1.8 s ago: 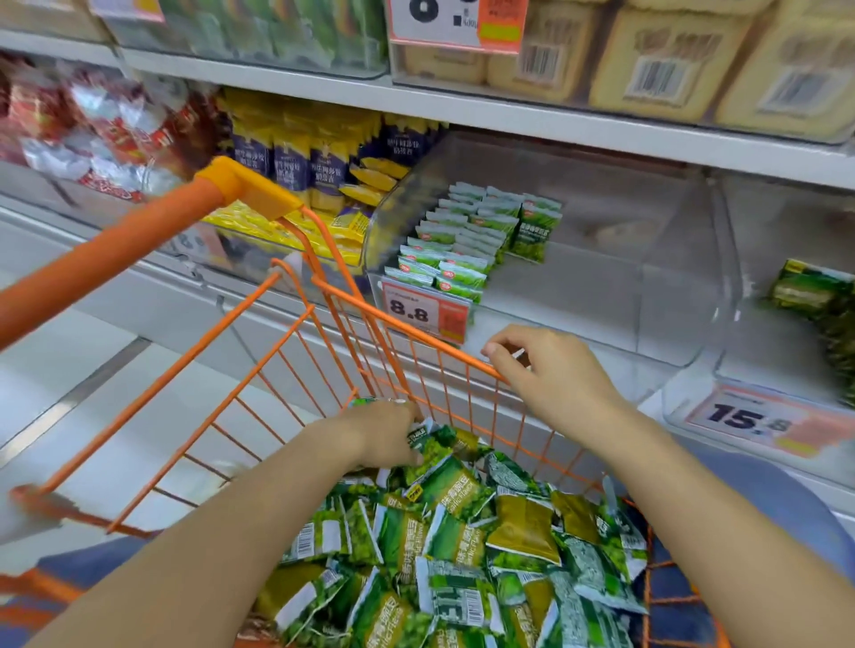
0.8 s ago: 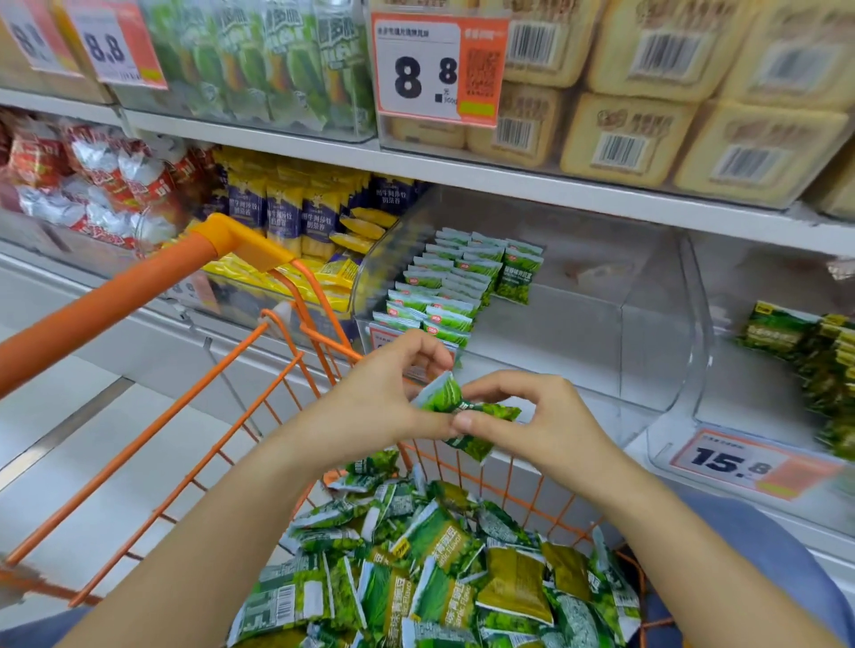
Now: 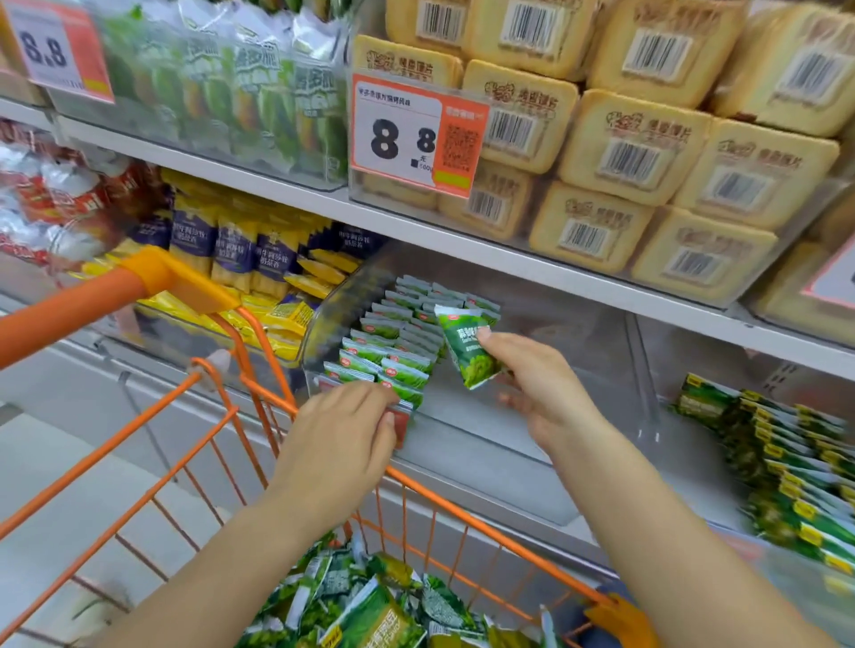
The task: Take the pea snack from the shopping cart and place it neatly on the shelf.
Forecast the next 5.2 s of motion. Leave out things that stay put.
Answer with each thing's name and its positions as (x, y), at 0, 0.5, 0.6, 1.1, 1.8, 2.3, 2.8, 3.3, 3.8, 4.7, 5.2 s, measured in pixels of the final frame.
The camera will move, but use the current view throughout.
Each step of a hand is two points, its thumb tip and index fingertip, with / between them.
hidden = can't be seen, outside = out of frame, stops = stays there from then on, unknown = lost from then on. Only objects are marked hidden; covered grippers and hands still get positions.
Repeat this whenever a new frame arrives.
small green pea packet: hidden hidden hidden hidden hidden (529, 567) (490, 432) (437, 399) (469, 350) stops
left hand: (388, 411)/(396, 406) (384, 413)/(395, 406) (384, 415)/(394, 408) (378, 416)/(393, 402) outside/(544, 637) (504, 531)/(492, 551) (451, 427)/(456, 445) (418, 407)/(417, 400) (367, 408)/(370, 397) (366, 410)/(375, 395) (366, 430)/(350, 450)
right hand: (475, 333)/(473, 344) (477, 349)/(486, 344) (475, 348)/(481, 346) (473, 352)/(480, 357) (495, 509)/(488, 511) (590, 461)/(518, 474) (502, 400)/(469, 417) (427, 416)/(428, 398) (460, 352)/(480, 351) (472, 347)/(504, 327) (432, 396)/(429, 370)

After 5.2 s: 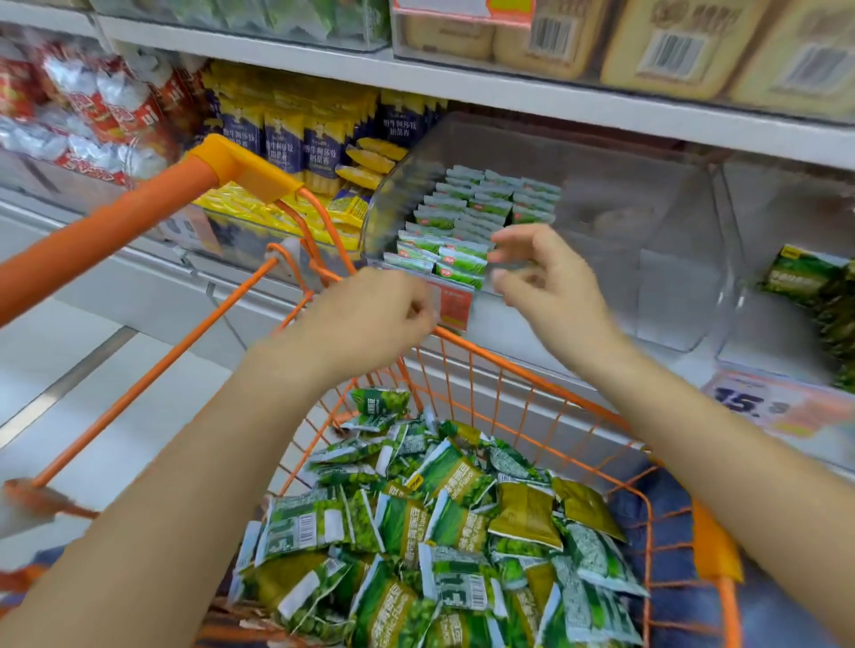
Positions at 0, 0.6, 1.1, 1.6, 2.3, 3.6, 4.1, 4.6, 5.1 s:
small green pea packet: hidden hidden (456, 366) (508, 280) (528, 252) (524, 241) stops
green and gold garlic pea packet: hidden hidden hidden hidden hidden hidden hidden (502, 390) (776, 374)
left hand: (432, 302)/(418, 323) (351, 456)/(342, 453) (452, 314)/(438, 338) (492, 234)/(485, 252) (445, 293)/(436, 282) (452, 279)/(452, 256) (431, 429)/(437, 415) (502, 332)/(488, 350) (847, 291)/(775, 284)
right hand: (495, 268)/(491, 240) (443, 367)/(444, 340) (468, 330)/(444, 324) (481, 296)/(487, 281) (518, 255)/(533, 251) (552, 218)/(563, 197) (474, 333)/(466, 323) (516, 300)/(489, 317) (773, 373)/(767, 358)

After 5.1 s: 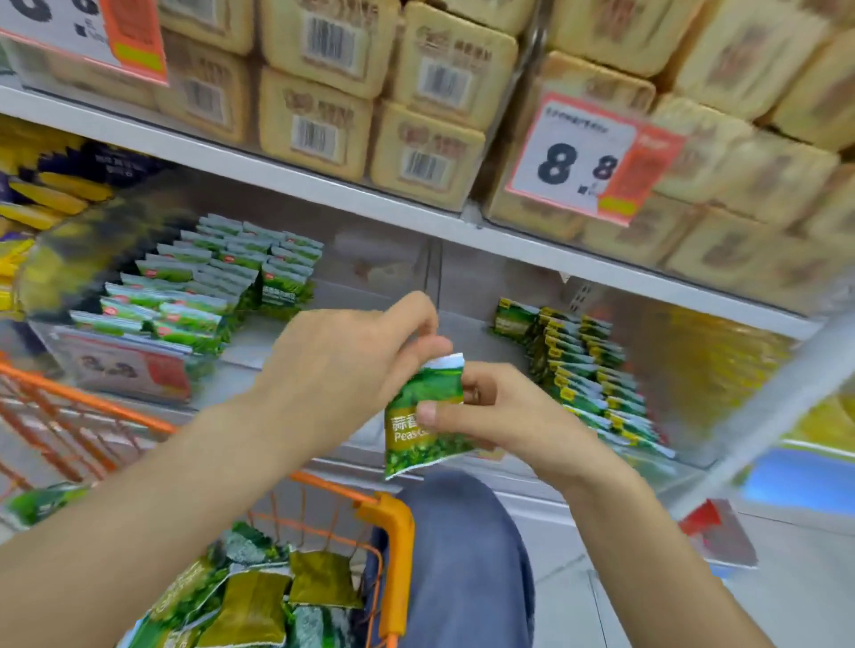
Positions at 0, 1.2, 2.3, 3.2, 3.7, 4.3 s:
green and gold garlic pea packet: (425, 417) (518, 321) (507, 323) stops
small green pea packet: hidden hidden outside (270, 302) (267, 305) (245, 306)
left hand: (445, 344)/(418, 337) (386, 344)/(364, 369) outside (126, 346)/(146, 328) (126, 348)/(145, 341) (132, 344)/(145, 309)
right hand: (423, 415)/(415, 403) (525, 310)/(530, 290) (162, 617)/(172, 576) (268, 303)/(292, 300) (276, 309)/(300, 316) (274, 297)/(306, 284)

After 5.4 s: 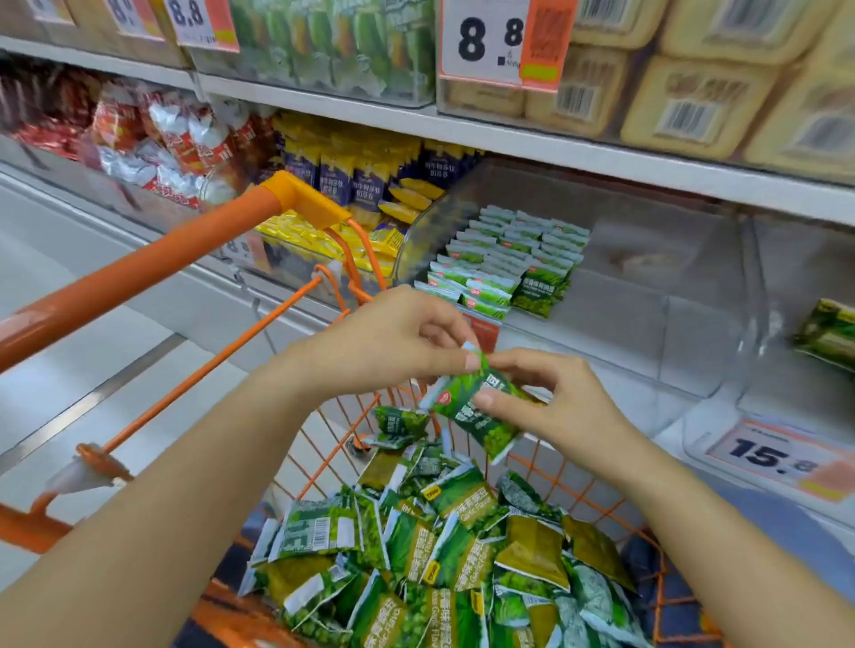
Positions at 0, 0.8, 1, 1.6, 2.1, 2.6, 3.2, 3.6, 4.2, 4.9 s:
small green pea packet: (478, 405) (575, 300) (556, 287) (540, 297) (537, 295) (537, 295) (537, 295) hidden hidden hidden
small green pea packet: hidden hidden hidden hidden (397, 420) (410, 427) (504, 347) (563, 301) (555, 300) (541, 316)
left hand: (481, 360)/(479, 359) (485, 300)/(477, 304) (479, 317)/(474, 305) (472, 314)/(475, 304) (450, 284)/(446, 300) (390, 427)/(404, 398) (497, 354)/(494, 338) (526, 311)/(526, 308) (515, 280)/(520, 291) (501, 270)/(501, 305)
right hand: (465, 393)/(464, 373) (560, 301)/(564, 299) (552, 291)/(570, 288) (533, 301)/(579, 278) (572, 272)/(575, 271) (497, 356)/(498, 355) (484, 362)/(486, 346) (561, 315)/(536, 299) (557, 322)/(550, 312) (525, 314)/(525, 304)

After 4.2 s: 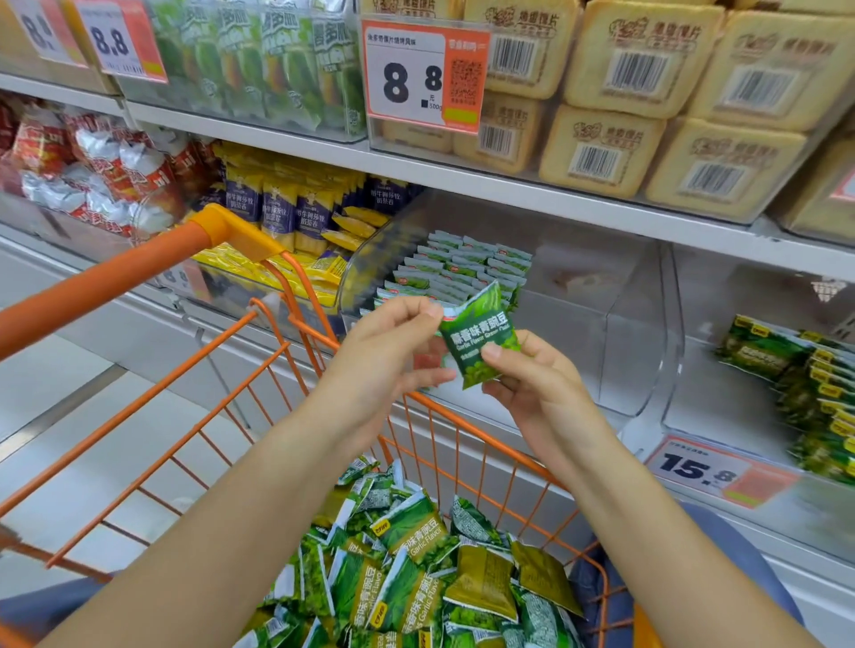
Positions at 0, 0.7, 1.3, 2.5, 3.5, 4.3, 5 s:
small green pea packet: hidden hidden hidden hidden (443, 353) (493, 321) (475, 332)
left hand: (445, 313)/(450, 323) (433, 302)/(439, 335) (403, 344)/(403, 331) (323, 467)/(328, 470) (413, 318)/(415, 334) (415, 351)/(404, 325) (409, 351)/(407, 323)
right hand: (486, 353)/(482, 342) (460, 344)/(460, 334) (476, 337)/(497, 331) (440, 379)/(443, 375) (457, 368)/(436, 339) (494, 329)/(502, 331) (463, 346)/(479, 337)

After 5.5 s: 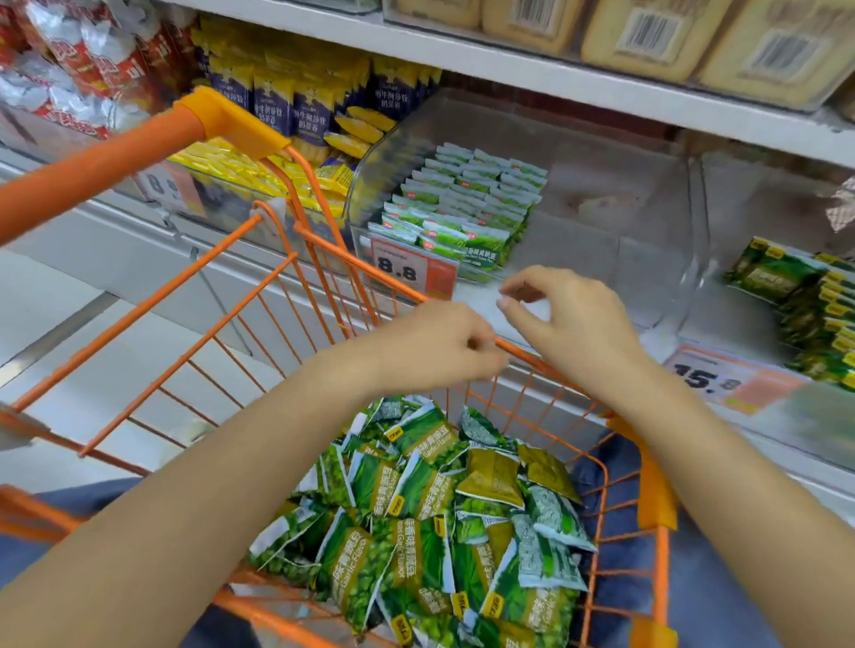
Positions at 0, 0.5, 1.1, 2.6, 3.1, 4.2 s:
green and gold garlic pea packet: hidden (503, 468) (582, 341) (774, 274) (761, 278) (784, 265)
left hand: (504, 354)/(478, 376) (491, 455)/(484, 447) (572, 284)/(569, 296) (671, 313)/(622, 335) (670, 312)/(628, 337) (685, 317)/(641, 318)
right hand: (500, 295)/(500, 289) (486, 335)/(482, 340) (585, 345)/(564, 328) (816, 286)/(809, 243) (765, 291)/(720, 267) (761, 287)/(754, 265)

